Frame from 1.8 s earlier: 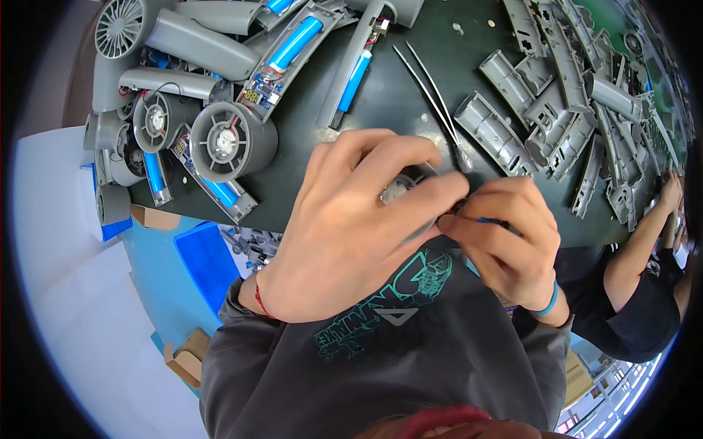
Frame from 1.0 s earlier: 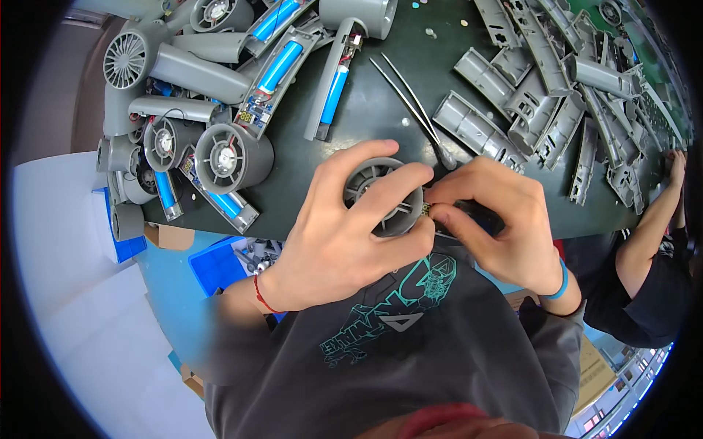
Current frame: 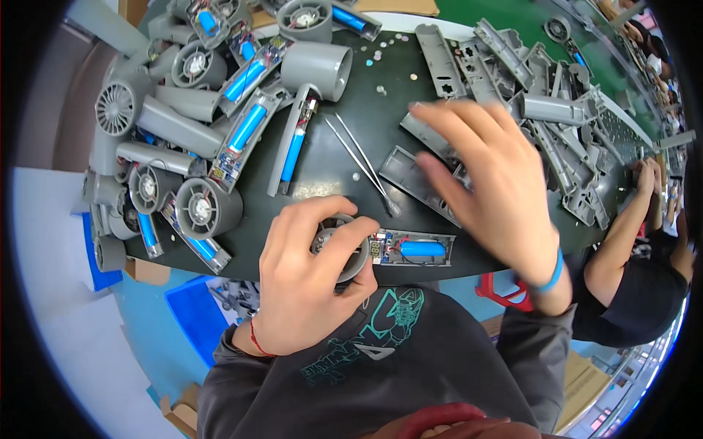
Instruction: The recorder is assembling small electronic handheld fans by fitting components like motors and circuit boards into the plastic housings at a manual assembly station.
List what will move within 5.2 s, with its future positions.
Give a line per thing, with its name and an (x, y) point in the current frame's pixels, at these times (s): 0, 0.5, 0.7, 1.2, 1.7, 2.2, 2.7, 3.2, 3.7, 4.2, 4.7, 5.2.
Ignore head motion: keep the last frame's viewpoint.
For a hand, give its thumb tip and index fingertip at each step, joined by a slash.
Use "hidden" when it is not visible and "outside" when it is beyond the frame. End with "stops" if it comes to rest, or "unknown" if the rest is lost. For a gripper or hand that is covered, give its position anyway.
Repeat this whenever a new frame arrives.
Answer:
gray handheld fan body with blue battery: (379, 248) (330, 232) (317, 218) (363, 215) (400, 227) (396, 228) (373, 216) (593, 343) (465, 331) (396, 344) (234, 276) (474, 253)
gray plastic handle cover: (428, 134) (543, 151) (530, 215) (433, 250) (431, 248) (429, 263) (424, 256) (467, 258) (466, 269) (450, 286) (430, 252) (400, 255)
left hand: (349, 261)/(365, 227) (368, 259)/(375, 221) (374, 267)/(380, 220) (380, 275)/(388, 219) (369, 269)/(390, 224) (370, 274)/(390, 237) (394, 274)/(384, 232) (445, 309)/(449, 296) (462, 278)/(471, 303) (417, 320)/(437, 289) (393, 302)/(355, 201) (387, 268)/(360, 231)
right hand: (434, 162)/(422, 122) (590, 178)/(599, 113) (552, 270)/(574, 210) (463, 277)/(466, 247) (439, 275)/(445, 234) (432, 299)/(441, 250) (428, 288)/(444, 240) (567, 211)/(456, 219) (521, 162)/(484, 229) (520, 246)/(484, 239) (458, 216)/(454, 234) (418, 230)/(424, 252)

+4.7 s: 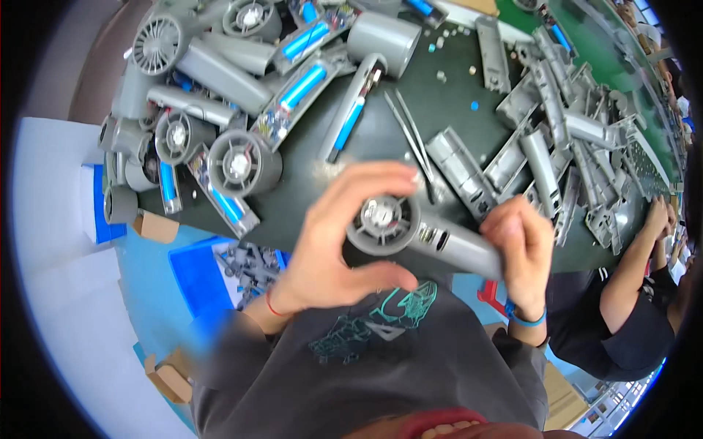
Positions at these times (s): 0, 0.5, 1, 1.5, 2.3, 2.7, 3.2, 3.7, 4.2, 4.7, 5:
gray handheld fan body with blue battery: (420, 234) (551, 242) (633, 169) (613, 151) outside outside hidden hidden hidden hidden hidden
gray handheld fan body with blue battery: (548, 20) (548, 20) (548, 20) (548, 20) (527, 14) (521, 13) (429, 270) (430, 242) (428, 244) (441, 245) (447, 243)
gray plastic handle cover: (461, 248) (432, 247) (482, 260) (479, 267) outside hidden hidden hidden hidden hidden hidden
left hand: (424, 292)/(405, 187) (418, 258)/(404, 217) (485, 264)/(452, 115) (484, 231)/(464, 139) (439, 224)/(446, 199) (440, 228)/(449, 201) (414, 294)/(423, 230) (384, 259)/(418, 229) (430, 263)/(426, 245) (429, 252)/(434, 232) (429, 265)/(444, 230)
right hand: (495, 218)/(484, 235) (452, 226)/(453, 248) (452, 289)/(465, 209) (454, 266)/(470, 206) outside (522, 23)/(533, 19) (459, 287)/(455, 247) (448, 268)/(444, 253) (453, 263)/(474, 248) (477, 257)/(481, 235) (484, 263)/(477, 237)

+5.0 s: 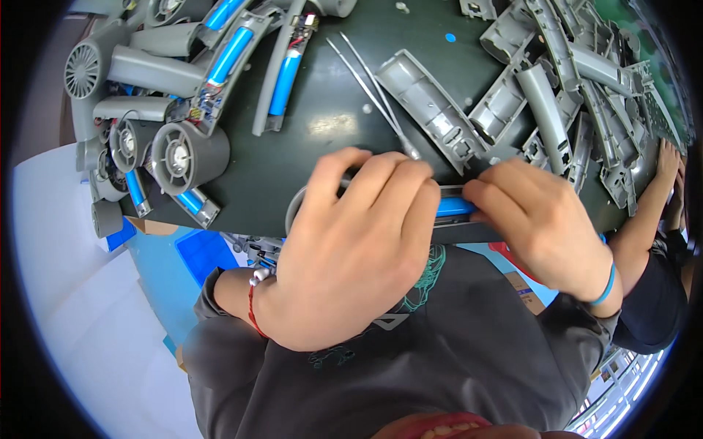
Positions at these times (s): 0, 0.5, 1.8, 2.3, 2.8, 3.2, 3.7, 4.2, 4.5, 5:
gray handheld fan body with blue battery: (437, 205) (389, 226) (400, 218) (394, 220) (398, 220) (409, 212) (412, 214) (412, 214) (417, 211) (416, 208)
gray plastic handle cover: (431, 109) (431, 109) (431, 109) (431, 109) (431, 109) (436, 94) (515, 186) (452, 208) (550, 191) (511, 200)
left hand: (413, 236)/(427, 194) (374, 237)/(395, 177) (378, 230)/(397, 229) (361, 226)/(382, 234) (365, 231)/(381, 231) (378, 232)/(386, 226) (377, 222)/(412, 193) (386, 218)/(422, 166) (385, 221)/(422, 171) (387, 222)/(424, 172)
right hand: (483, 229)/(472, 200) (414, 213)/(407, 184) (426, 231)/(422, 206) (424, 213)/(423, 202) (425, 211)/(424, 194) (436, 127)/(433, 82) (494, 229)/(504, 127) (449, 244)/(443, 177) (520, 253)/(558, 125) (533, 205)/(539, 134)

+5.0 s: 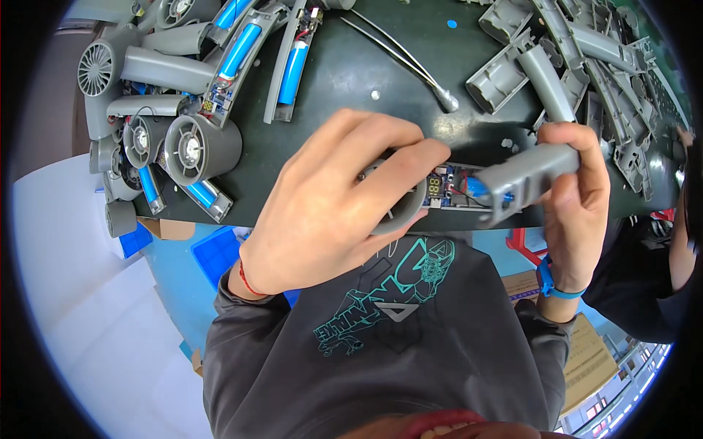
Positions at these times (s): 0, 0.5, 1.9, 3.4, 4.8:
gray handheld fan body with blue battery: (431, 188) (444, 193) (420, 186) (436, 173) outside
gray plastic handle cover: (527, 179) (519, 191) (468, 200) (489, 190) outside
left hand: (402, 211)/(436, 153) (409, 209)/(449, 153) (412, 214)/(428, 166) (442, 217)/(433, 102) (445, 198)/(410, 99)
right hand: (550, 180)/(549, 112) (506, 233)/(548, 160) (455, 242)/(486, 179) (489, 226)/(507, 188) outside

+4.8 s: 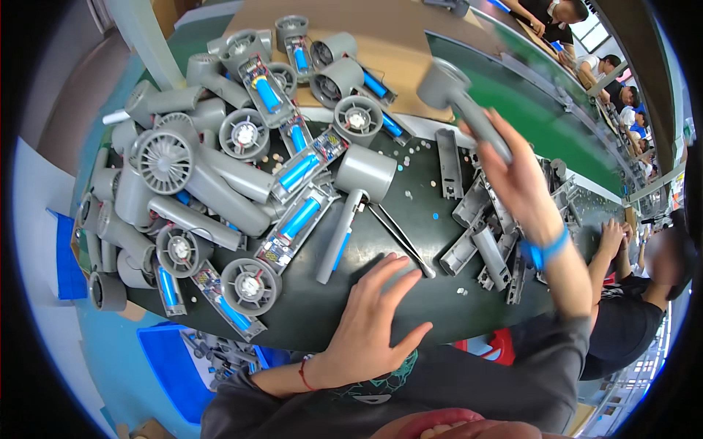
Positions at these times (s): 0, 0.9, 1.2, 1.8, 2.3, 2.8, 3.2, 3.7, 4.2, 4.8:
gray handheld fan body with blue battery: (459, 101) (373, 203) (391, 311) hidden hidden hidden hidden hidden hidden hidden
gray handheld fan body with blue battery: (355, 206) hidden hidden (399, 317) (386, 320) (389, 322) (384, 311) (387, 306) (394, 316) (393, 322)
gray plastic handle cover: (461, 251) (461, 251) (461, 251) (461, 251) (461, 251) (461, 251) (481, 259) (425, 322) (426, 329) (420, 329)
left hand: (424, 326)/(416, 272) (411, 326)/(419, 303) (398, 337)/(357, 219) (395, 337)/(403, 320) (386, 336)/(389, 292) (385, 342)/(392, 300) (384, 336)/(385, 262) (385, 338)/(388, 263) (387, 342)/(391, 275) (389, 338)/(392, 288)
right hand: (495, 110)/(473, 109) (388, 205)/(390, 148) (418, 328)/(374, 287) (428, 331)/(429, 315) (419, 335)/(423, 313) (434, 303)/(434, 281) (490, 264)/(484, 234) (434, 351)/(446, 324) (434, 358)/(443, 333) (431, 363)/(442, 328)

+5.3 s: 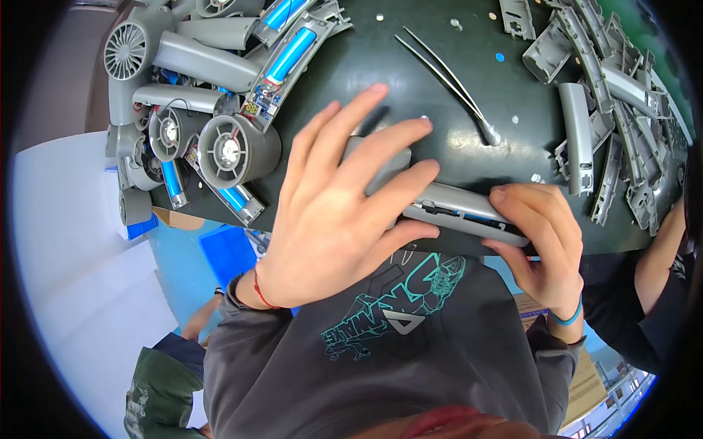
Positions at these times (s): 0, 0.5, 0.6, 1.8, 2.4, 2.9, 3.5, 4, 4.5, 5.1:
gray handheld fan body with blue battery: (417, 206) (432, 202) (432, 202) (434, 197) (432, 198) (421, 195) (419, 194) (419, 190) (420, 186) (417, 183)
gray plastic handle cover: (467, 204) (469, 190) (465, 190) (469, 185) (483, 192) (478, 187) (479, 181) (488, 178) (485, 176) (477, 183)
left hand: (418, 241)/(427, 169) (428, 233)/(433, 173) (427, 237)/(430, 173) (435, 225)/(429, 169) (428, 221)/(439, 171) (428, 215)/(429, 168) (426, 214)/(427, 162) (426, 215)/(428, 159) (430, 215)/(428, 158) (420, 201)/(432, 155)
right hand: (492, 244)/(498, 200) (488, 228)/(476, 180) (490, 222)/(476, 182) (497, 216)/(483, 176) (495, 237)/(504, 171) (499, 224)/(525, 195) (501, 228)/(531, 176) (497, 235)/(538, 201) (505, 230)/(546, 196) (491, 221)/(510, 173)

